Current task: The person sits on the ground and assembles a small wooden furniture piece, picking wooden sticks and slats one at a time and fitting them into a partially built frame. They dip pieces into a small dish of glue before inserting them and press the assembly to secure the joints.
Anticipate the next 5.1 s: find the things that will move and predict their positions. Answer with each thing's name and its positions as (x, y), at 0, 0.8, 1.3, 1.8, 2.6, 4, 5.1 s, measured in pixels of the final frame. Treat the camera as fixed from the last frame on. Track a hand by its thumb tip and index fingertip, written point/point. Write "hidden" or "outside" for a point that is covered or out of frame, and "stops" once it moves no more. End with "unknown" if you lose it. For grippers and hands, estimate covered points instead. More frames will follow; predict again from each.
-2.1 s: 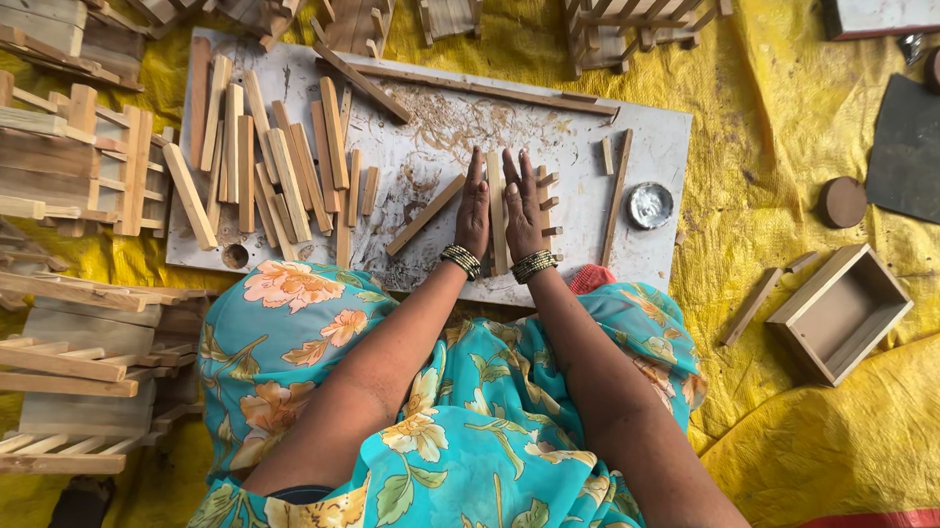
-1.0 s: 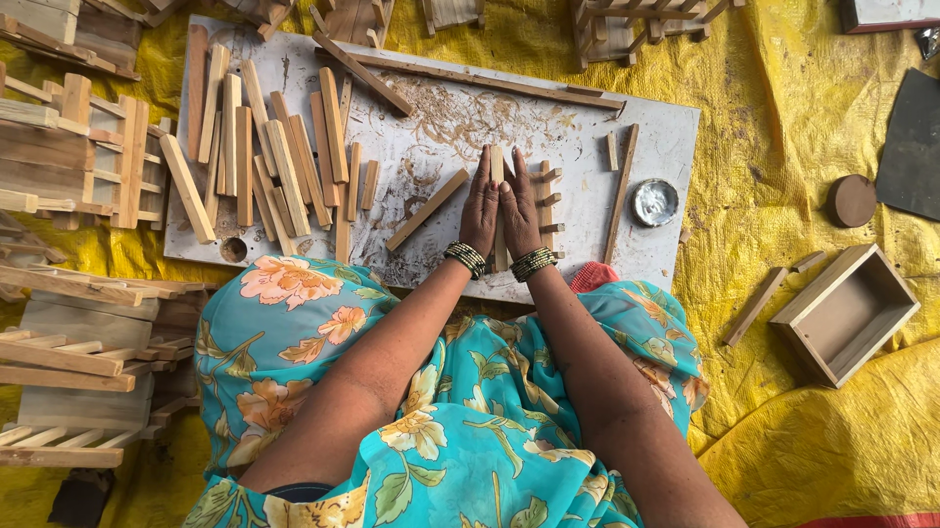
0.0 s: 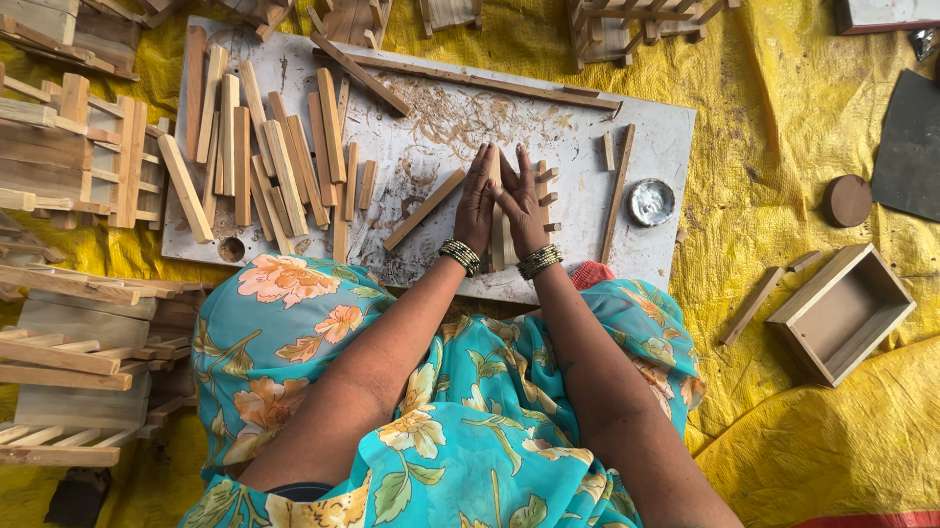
light wooden stick: (425, 208) (425, 208) (425, 208) (439, 176) (372, 183) (400, 157) (402, 161)
left hand: (495, 173)/(493, 135) (508, 155)/(497, 109) (506, 142)/(494, 95) (448, 162)/(426, 142) (361, 133)/(362, 121) (396, 167)/(399, 159) (406, 167)/(407, 162)
right hand: (488, 183)/(518, 132) (490, 215)/(520, 139) (485, 203)/(511, 132) (633, 153)/(678, 126) (525, 181)/(551, 113) (609, 174)/(632, 134) (592, 173)/(603, 131)

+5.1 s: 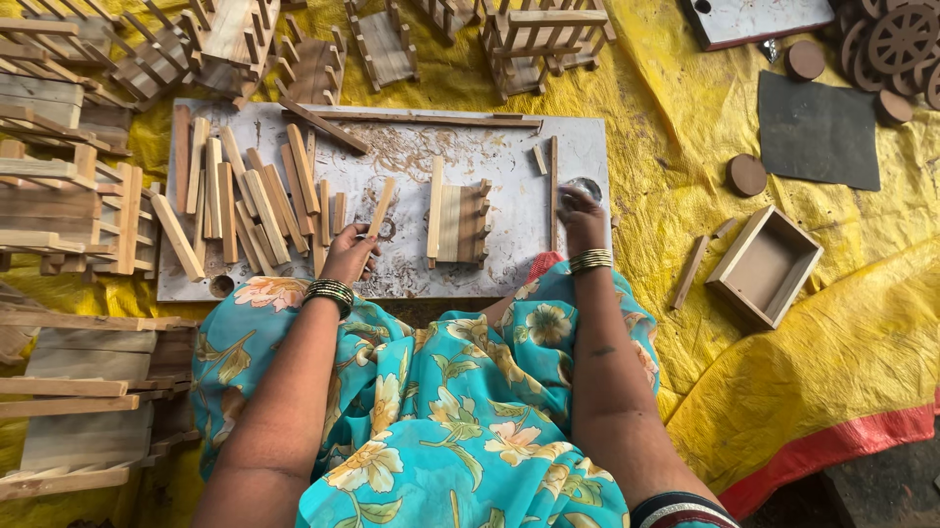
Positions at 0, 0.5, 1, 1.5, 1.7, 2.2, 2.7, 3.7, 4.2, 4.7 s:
right hand: (557, 206)/(559, 168) (517, 213)/(486, 173) (520, 215)/(486, 177) (525, 207)/(496, 169) (521, 212)/(486, 167) (519, 218)/(496, 172) (520, 208)/(487, 188) (587, 219)/(594, 210) (582, 214)/(580, 182) (524, 232)/(496, 202)

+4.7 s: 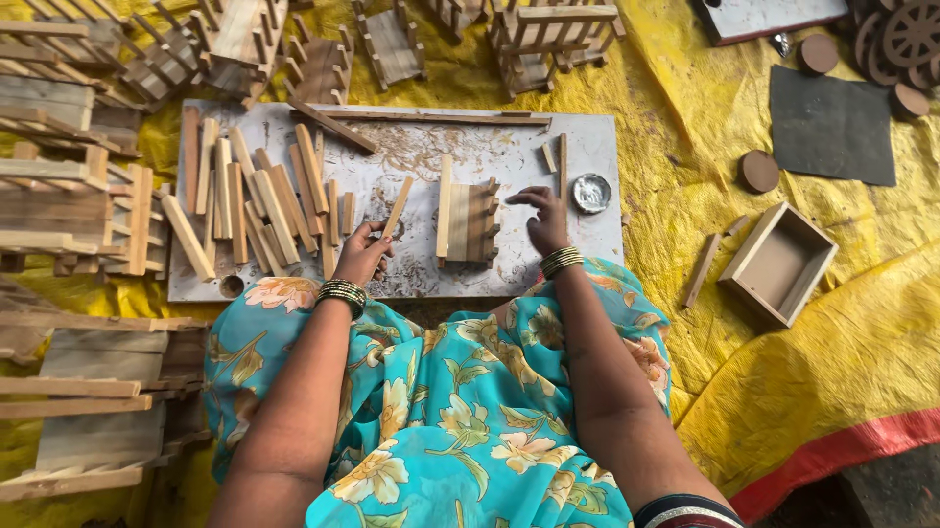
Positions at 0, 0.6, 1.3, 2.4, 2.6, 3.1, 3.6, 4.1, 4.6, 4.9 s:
right hand: (531, 223)/(502, 193) (532, 216)/(498, 196) (526, 227)/(498, 183) (568, 199)/(586, 179) (566, 203)/(577, 184) (580, 202)/(590, 186) (576, 201)/(575, 167) (530, 220)/(497, 196) (533, 220)/(505, 209) (532, 216)/(498, 198)

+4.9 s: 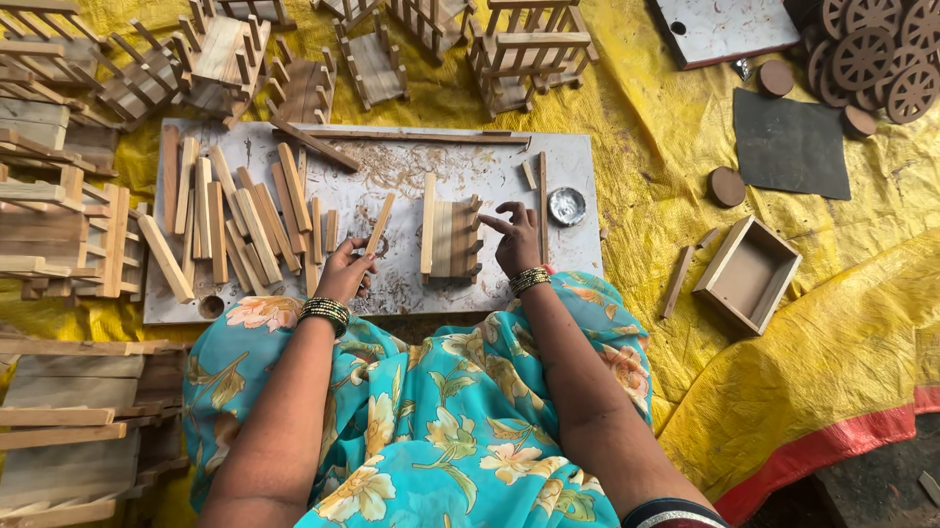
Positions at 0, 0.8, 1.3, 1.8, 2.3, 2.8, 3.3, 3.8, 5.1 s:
light wooden stick: (378, 230) (331, 218) (299, 219) (324, 227) (379, 248) (318, 220) (324, 218) stops
left hand: (380, 246)/(380, 237) (334, 220)/(349, 217) (290, 252)/(318, 240) (322, 246)/(343, 246) (358, 261)/(350, 243) (325, 254)/(325, 247) (332, 252)/(333, 246) stops
right hand: (510, 232)/(476, 216) (509, 231)/(513, 195) (494, 234)/(476, 186) (498, 227)/(467, 183) (498, 226)/(472, 180) (496, 233)/(463, 189) (491, 238)/(467, 197) (499, 237)/(470, 196) (488, 243)/(492, 198)

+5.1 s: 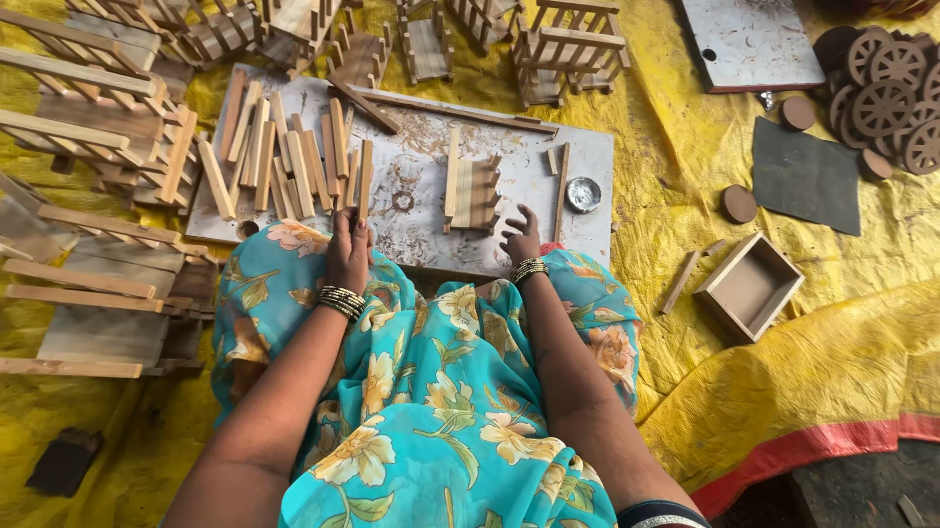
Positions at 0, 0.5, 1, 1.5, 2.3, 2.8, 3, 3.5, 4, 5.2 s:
light wooden stick: (364, 183) (368, 182) (366, 182) (365, 182) (367, 181) (364, 182) (362, 182) (366, 183) (365, 187) (374, 202)
left hand: (362, 217)/(365, 212) (364, 216)/(369, 218) (363, 214)/(368, 215) (362, 213)/(367, 212) (363, 213)/(368, 214) (361, 214)/(365, 211) (359, 215)/(364, 211) (361, 217)/(366, 216) (360, 221)/(364, 217) (366, 235)/(371, 235)
right hand: (503, 237)/(513, 196) (504, 239)/(493, 189) (508, 244)/(493, 188) (514, 241)/(501, 193) (516, 236)/(502, 202) (513, 234)/(500, 201) (513, 235)/(499, 195) (508, 234)/(481, 207) (526, 223)/(516, 187) (592, 226)/(591, 194)

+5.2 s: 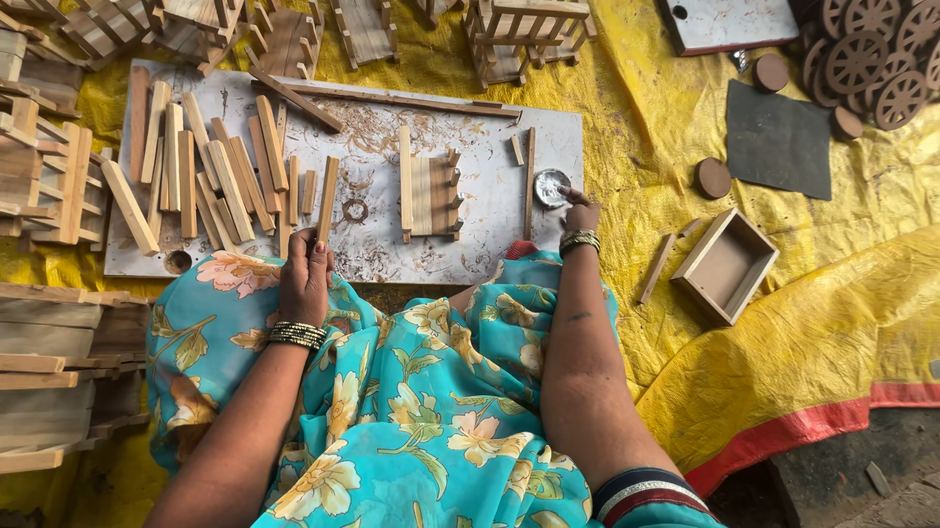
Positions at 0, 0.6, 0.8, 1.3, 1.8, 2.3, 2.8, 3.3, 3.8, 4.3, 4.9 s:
light wooden stick: (326, 204) (339, 188) (342, 188) (340, 189) (342, 186) (343, 186) (345, 185) (361, 183) (343, 174) (362, 161) (404, 170)
small wooden frame with pegs and rail: (430, 194) (430, 194) (430, 194) (430, 194) (430, 194) (430, 194) (430, 194) (418, 192) (404, 198) stops
left hand: (321, 242)/(327, 240) (330, 227)/(334, 225) (333, 227)/(334, 223) (330, 228)/(334, 225) (333, 226)/(335, 223) (336, 223)/(336, 217) (345, 177)/(357, 179) (365, 173)/(375, 176) (347, 169)/(355, 172) (371, 186)/(362, 174) (421, 193)/(398, 186)
right hand: (563, 205)/(560, 171) (511, 217)/(473, 191) (508, 216)/(466, 198) (504, 218)/(463, 203) (496, 219)/(463, 212) (520, 203)/(520, 161) (455, 207)/(474, 165) (444, 231)/(454, 177) (431, 238)/(441, 184) (461, 202)/(466, 162) (469, 186)/(463, 156)

